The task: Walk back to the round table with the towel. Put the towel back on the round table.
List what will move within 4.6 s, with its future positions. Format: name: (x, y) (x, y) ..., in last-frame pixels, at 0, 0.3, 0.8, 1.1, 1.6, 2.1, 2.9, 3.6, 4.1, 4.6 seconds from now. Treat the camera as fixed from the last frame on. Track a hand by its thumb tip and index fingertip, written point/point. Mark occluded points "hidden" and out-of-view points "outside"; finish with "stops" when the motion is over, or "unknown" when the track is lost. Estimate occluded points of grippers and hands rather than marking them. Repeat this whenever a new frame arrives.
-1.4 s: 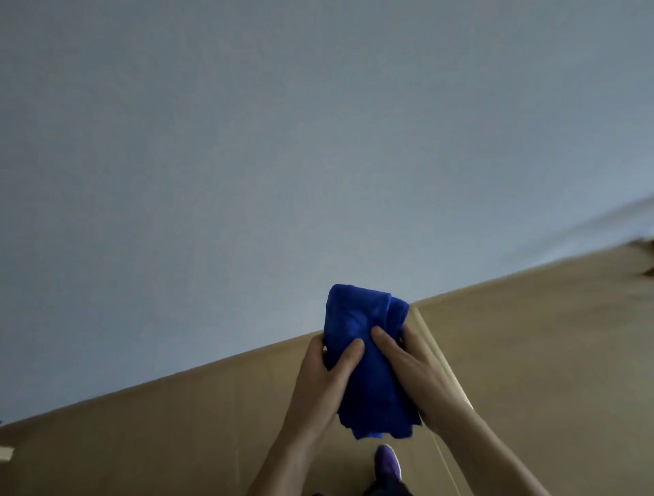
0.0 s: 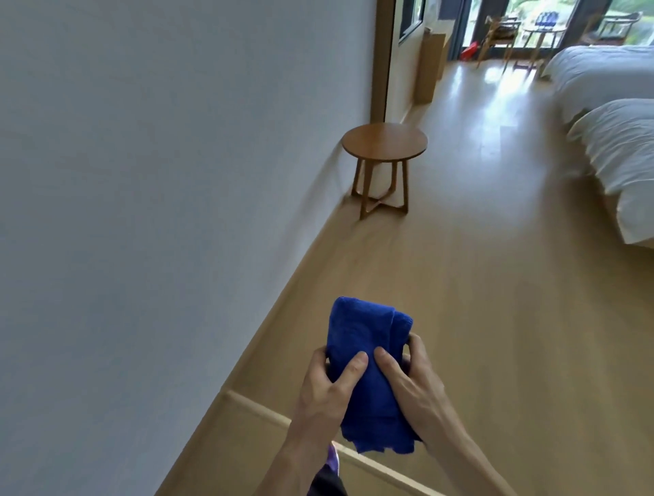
folded blue towel: (372, 373) (383, 295) (411, 229) (442, 199) (455, 165) (444, 131) (465, 102) (452, 89) (430, 86) (422, 81)
left hand: (366, 351)/(350, 348) (378, 272)/(365, 276) (408, 206)/(398, 215) (441, 178)/(431, 186) (455, 147)/(443, 161) (444, 114)/(435, 129) (463, 93)/(456, 99) (450, 81)/(445, 88) (426, 79)/(422, 86) (417, 78)/(416, 83)
right hand: (379, 347)/(382, 336) (389, 272)/(392, 272) (418, 208)/(417, 216) (448, 180)/(444, 190) (459, 150)/(456, 153) (449, 118)/(446, 122) (469, 90)/(466, 94) (455, 79)/(454, 81) (429, 79)/(429, 83) (418, 75)/(417, 80)

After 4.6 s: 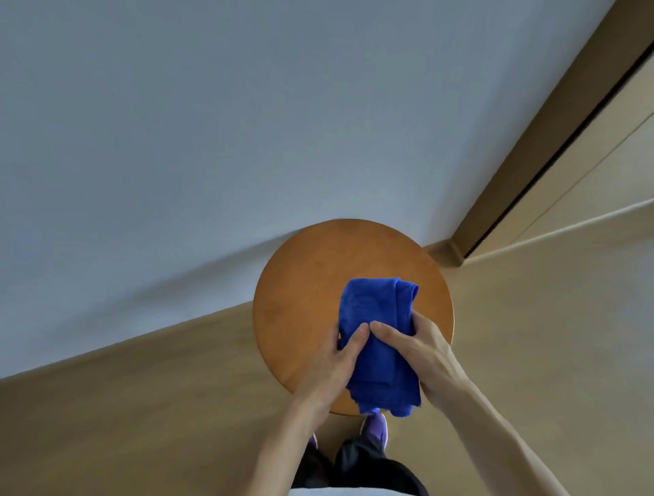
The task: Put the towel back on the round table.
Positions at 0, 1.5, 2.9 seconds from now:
folded blue towel: (380, 344) (349, 306) (356, 303)
left hand: (367, 324)/(365, 324) (327, 300)/(303, 286) (345, 306)/(332, 289)
right hand: (369, 322)/(378, 318) (365, 290)/(366, 284) (363, 293)/(364, 274)

